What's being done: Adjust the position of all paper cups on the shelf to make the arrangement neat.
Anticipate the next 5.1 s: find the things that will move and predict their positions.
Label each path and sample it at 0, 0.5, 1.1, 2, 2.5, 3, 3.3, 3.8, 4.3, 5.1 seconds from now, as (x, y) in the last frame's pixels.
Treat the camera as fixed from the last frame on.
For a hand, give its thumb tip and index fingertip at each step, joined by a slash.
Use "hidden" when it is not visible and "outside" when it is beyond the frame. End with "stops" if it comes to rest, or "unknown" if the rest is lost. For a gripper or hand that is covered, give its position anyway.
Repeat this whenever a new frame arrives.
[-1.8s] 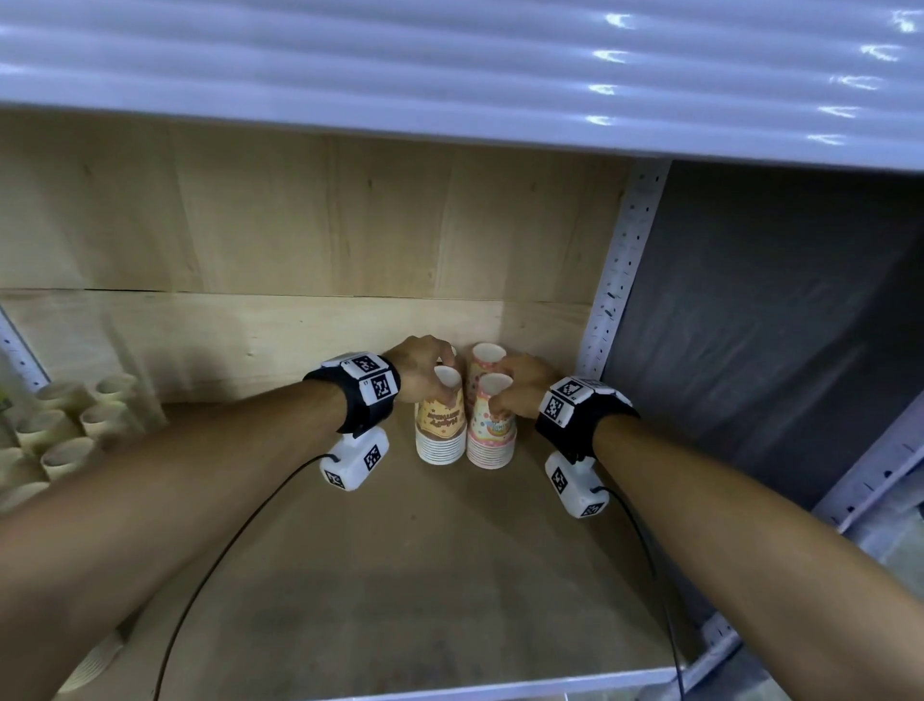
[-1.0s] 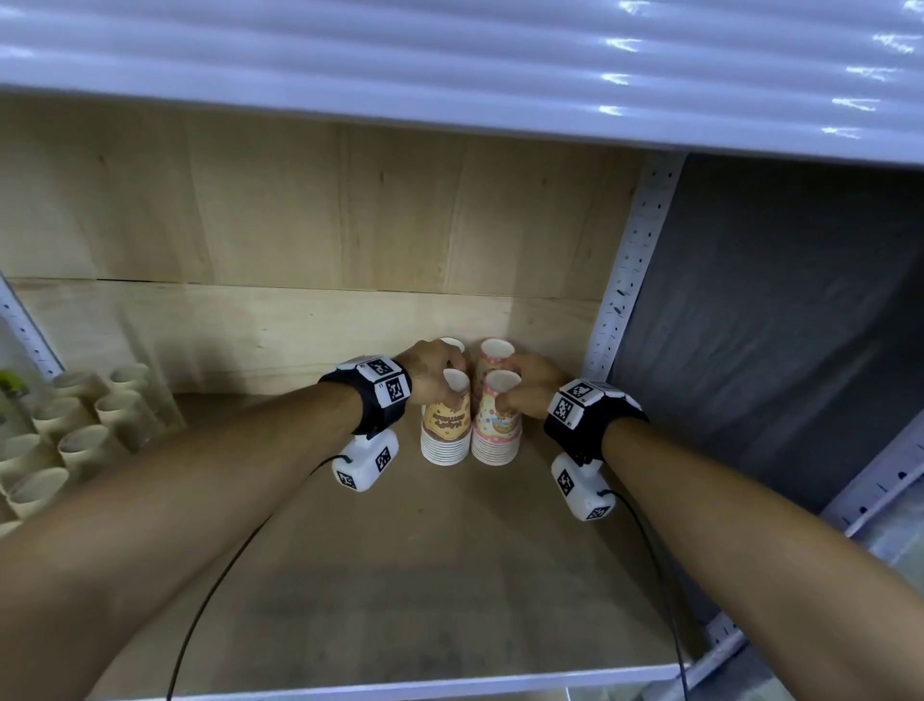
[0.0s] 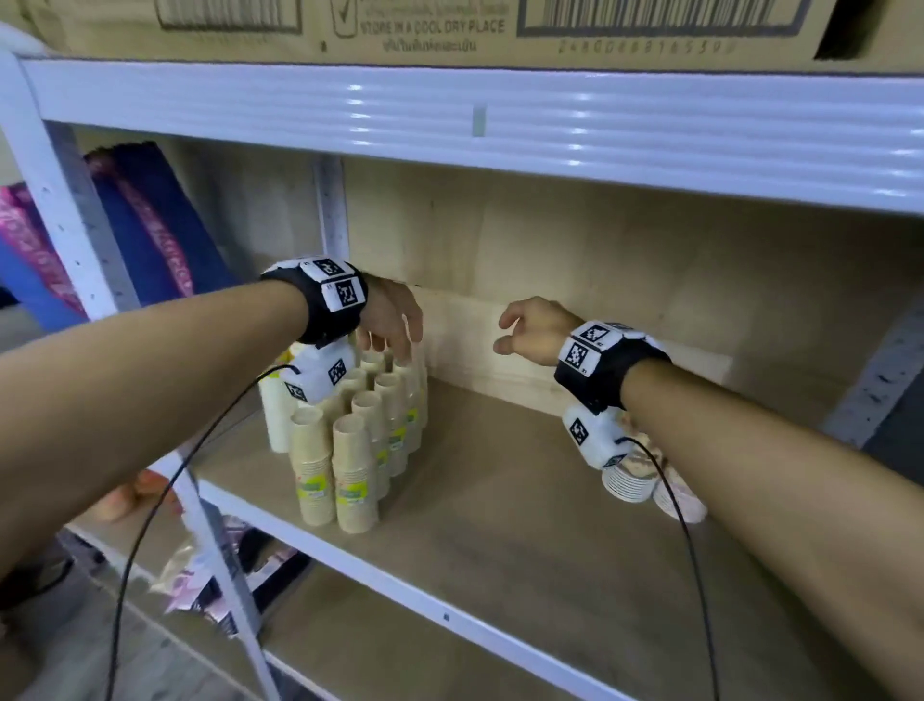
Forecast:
brown paper cup stack: (312, 465) (312, 465) (308, 476) (433, 413) (489, 365) (494, 358) (495, 356) (479, 351) stops
brown paper cup stack: (355, 474) (355, 474) (350, 483) (485, 432) (534, 394) (527, 383) (525, 378) (525, 375) (520, 370) (511, 361)
brown paper cup stack: (332, 412) (332, 412) (332, 412) (332, 412) (332, 412) (332, 412) (332, 412) (332, 412) (332, 412) (307, 447)
brown paper cup stack: (372, 438) (372, 438) (372, 438) (372, 438) (372, 438) (372, 438) (372, 438) (372, 438) (372, 438) (350, 453)
left hand: (403, 364)/(412, 344) (302, 419)/(317, 402) (312, 438)/(327, 419) (441, 367)/(453, 361) (499, 334)/(504, 331) (510, 335)/(509, 328) (513, 328)/(514, 328) (499, 330)/(497, 322) (391, 319)/(396, 313) (334, 407)/(345, 393)
right hand: (489, 347)/(496, 329) (335, 422)/(344, 403) (334, 450)/(343, 433) (495, 397)/(489, 384) (547, 368)/(547, 360) (541, 352)/(540, 348) (535, 347)/(528, 337) (530, 340)/(533, 329) (441, 330)/(444, 318) (353, 409)/(364, 382)

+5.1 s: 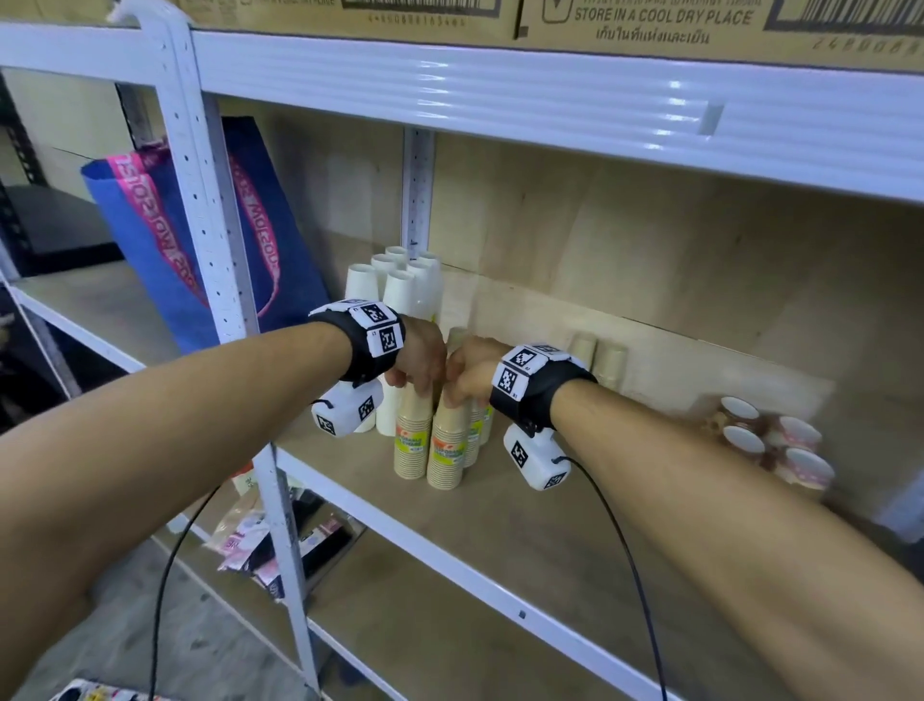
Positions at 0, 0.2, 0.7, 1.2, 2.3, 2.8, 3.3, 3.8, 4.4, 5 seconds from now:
brown paper cup stack: (411, 431) (411, 433) (429, 446) (527, 412) (575, 368) (573, 367) (577, 353) stops
brown paper cup stack: (448, 441) (447, 441) (472, 451) (586, 436) (633, 371) (631, 364) (631, 353) stops
left hand: (429, 393)/(435, 380) (424, 393)/(438, 380) (441, 398)/(457, 389) (532, 376)/(544, 371) (582, 354)/(585, 350) (585, 360)/(588, 348) (558, 317)/(557, 303) (473, 335)/(480, 322) (446, 372)/(451, 363) (439, 380)/(458, 374)
right hand: (448, 397)/(456, 371) (444, 406)/(451, 378) (474, 411)/(482, 398) (586, 409)/(596, 393) (641, 370)/(647, 364) (643, 355)/(651, 351) (614, 341)/(620, 333) (490, 354)/(494, 351) (461, 381)/(467, 367) (470, 389)/(480, 382)

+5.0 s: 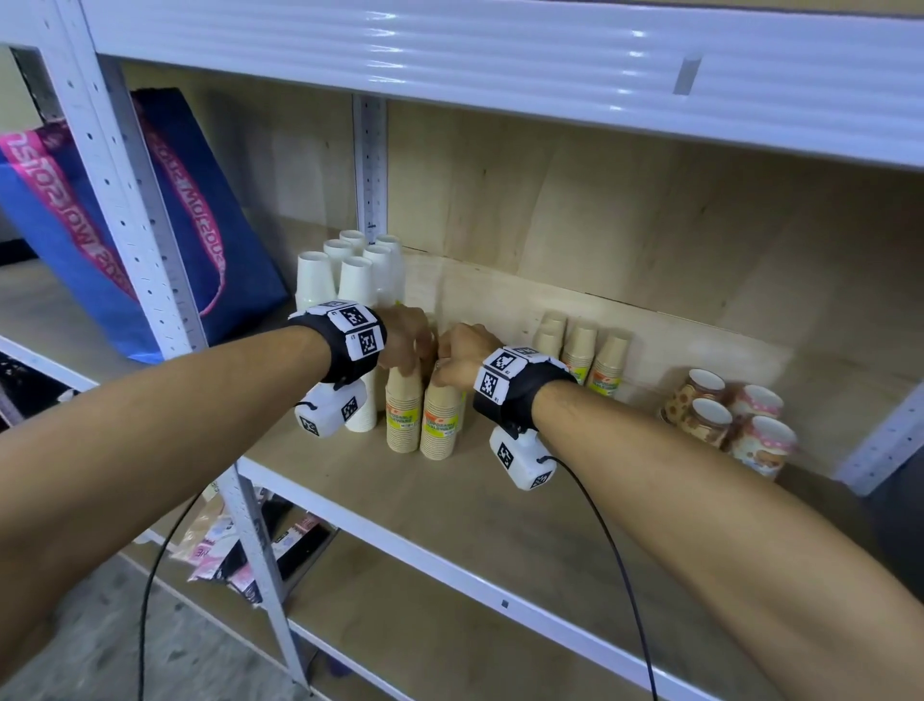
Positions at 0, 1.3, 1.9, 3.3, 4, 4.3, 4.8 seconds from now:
brown paper cup stack: (403, 408) (577, 372) (570, 381) (572, 343) (572, 343) (572, 343) hidden
brown paper cup stack: (442, 415) (606, 394) (602, 389) (601, 354) (601, 354) (601, 354) hidden
brown paper cup stack: (460, 352) (460, 352) (460, 352) (414, 371) (415, 378) (450, 374) (521, 383)
brown paper cup stack: (466, 378) (466, 378) (466, 378) (448, 384) (449, 385) (488, 386) (557, 397)
left hand: (406, 372)/(426, 364) (582, 341)/(592, 341) (585, 347)/(590, 340) (435, 345)/(427, 334) (430, 351)/(430, 342) (469, 344)/(475, 330) (533, 355)/(539, 344)
right hand: (439, 380)/(449, 372) (615, 364)/(621, 357) (602, 358)/(605, 353) (446, 352)/(454, 344) (458, 357)/(465, 347) (489, 356)/(503, 341) (560, 368)/(570, 361)

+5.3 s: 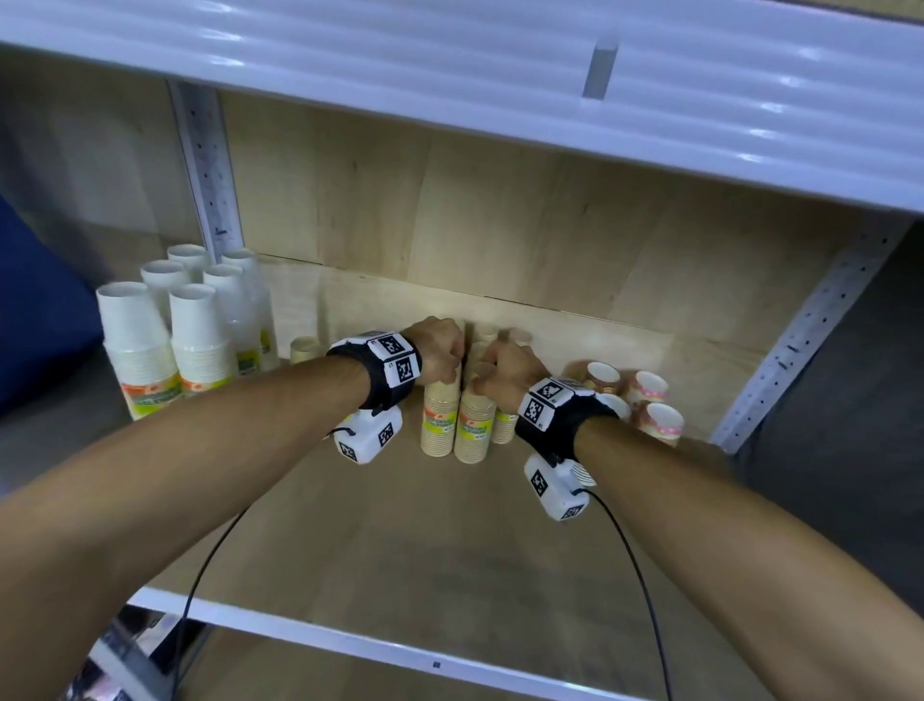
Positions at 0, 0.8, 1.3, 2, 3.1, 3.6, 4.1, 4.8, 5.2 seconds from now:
brown paper cup stack: (474, 421) (472, 421) (466, 396) stops
brown paper cup stack: (305, 350) (305, 350) (305, 350) (308, 404) (433, 454) (469, 447) stops
brown paper cup stack: hidden hidden (347, 393) (347, 403) (475, 456) (515, 441) (510, 428) stops
left hand: (452, 377)/(454, 369) (457, 365)/(454, 343) (354, 329)/(355, 301) (317, 354)/(318, 342) (441, 412)/(453, 395) (482, 408)/(485, 389) (489, 415)/(490, 393) (434, 311)/(433, 282) (265, 242)/(257, 211)
right hand: (473, 388)/(485, 383) (474, 369)/(489, 361) (408, 327)/(415, 313) (345, 367)/(346, 357) (483, 417)/(485, 402) (532, 407)/(533, 389) (520, 389)/(518, 373) (464, 319)/(465, 296) (302, 276)/(306, 262)

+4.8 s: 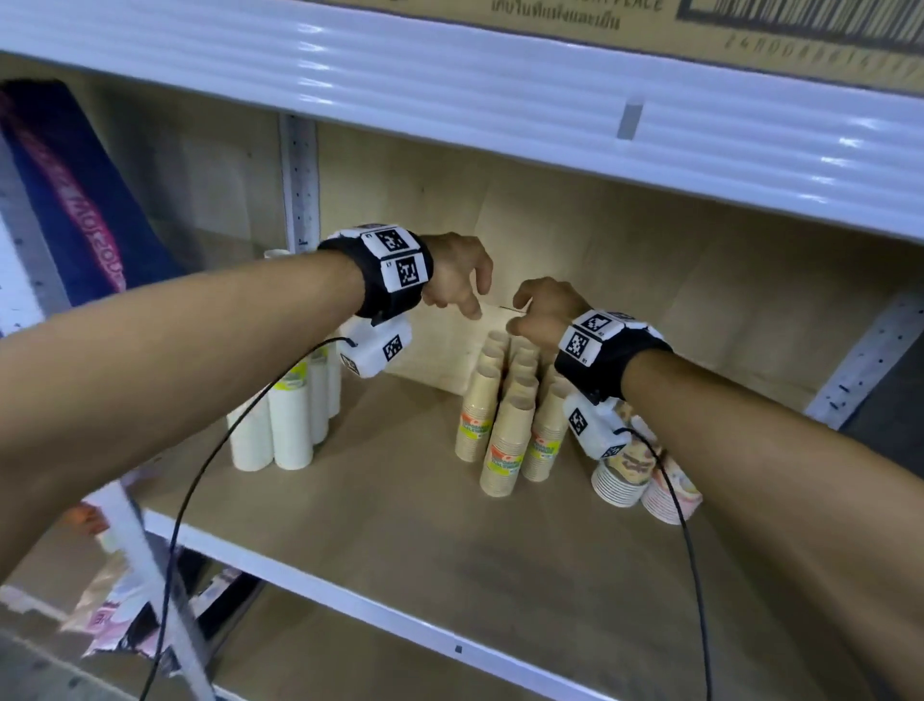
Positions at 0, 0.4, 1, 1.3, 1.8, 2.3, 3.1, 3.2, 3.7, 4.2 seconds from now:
tall white cup stack: (250, 426) (250, 426) (198, 380) (203, 381) (254, 375) (381, 334) (405, 319) (404, 318) (407, 317) (420, 258)
tall white cup stack: (290, 409) (290, 409) (259, 383) (260, 383) (312, 376) (420, 342) (435, 329) (433, 328) (434, 324) (432, 334)
left hand: (483, 317)/(483, 293) (348, 248)/(343, 223) (249, 296)/(254, 273) (248, 306)/(255, 287) (300, 302)/(309, 284) (401, 281)/(415, 265) (420, 256)/(436, 253) (420, 255)/(438, 253) (424, 251)/(434, 243) (385, 232)/(397, 211)
right hand: (508, 328)/(511, 308) (373, 279)/(377, 268) (252, 296)/(277, 279) (260, 307)/(279, 287) (315, 306)/(342, 294) (413, 289)/(439, 274) (438, 284)/(457, 266) (436, 285)/(454, 263) (448, 273)/(455, 254) (405, 253)/(422, 239)

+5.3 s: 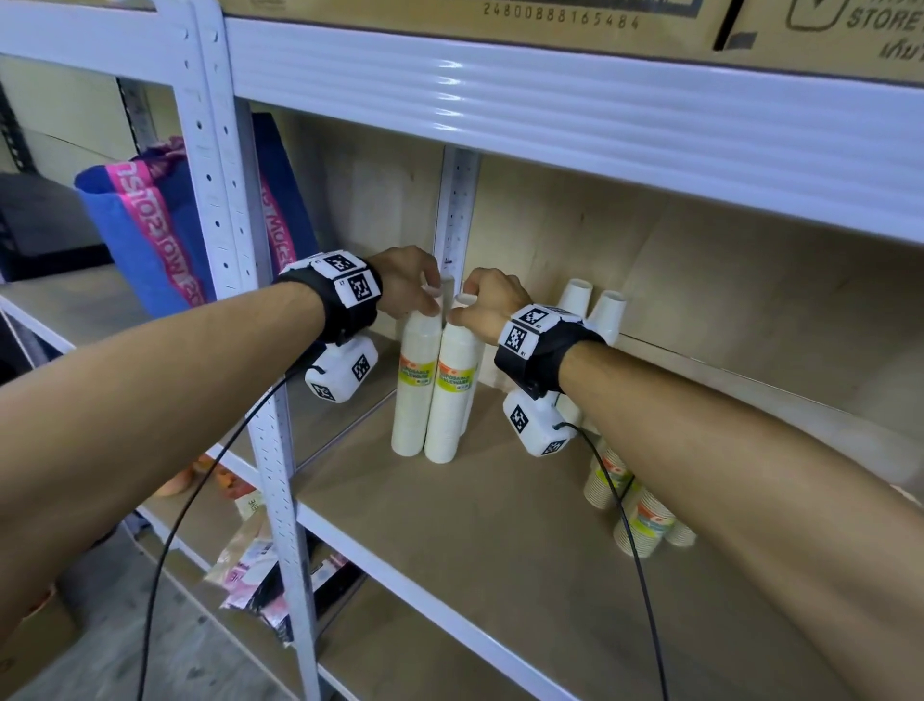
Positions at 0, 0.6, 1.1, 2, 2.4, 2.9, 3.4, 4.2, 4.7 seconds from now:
tall white cup stack: (414, 379) (470, 377) (546, 357) (558, 340) (555, 333) (515, 371) stops
tall white cup stack: (452, 383) (504, 384) (575, 376) (582, 365) (581, 362) (550, 395) (550, 395) (550, 395) hidden
tall white cup stack: hidden (437, 363) (437, 363) (437, 363) (437, 363) (437, 363) (425, 351) (482, 373) (531, 381)
tall white cup stack: hidden hidden (478, 357) (478, 357) (478, 357) (478, 357) (450, 342) (510, 374) (566, 387)
left hand: (437, 310)/(437, 290) (494, 301)/(492, 288) (562, 305)/(562, 289) (575, 306)/(576, 290) (587, 295)/(579, 275) (489, 259)/(481, 244) (448, 302)/(452, 279) (515, 318)/(519, 298) (562, 329)/(570, 306)
right hand: (449, 313)/(465, 295) (503, 308)/(523, 292) (577, 313)/(598, 298) (586, 316)/(603, 301) (583, 290)/(604, 279) (499, 274)/(518, 256) (463, 301)/(471, 280) (524, 322)/(541, 305) (577, 335)/(587, 319)

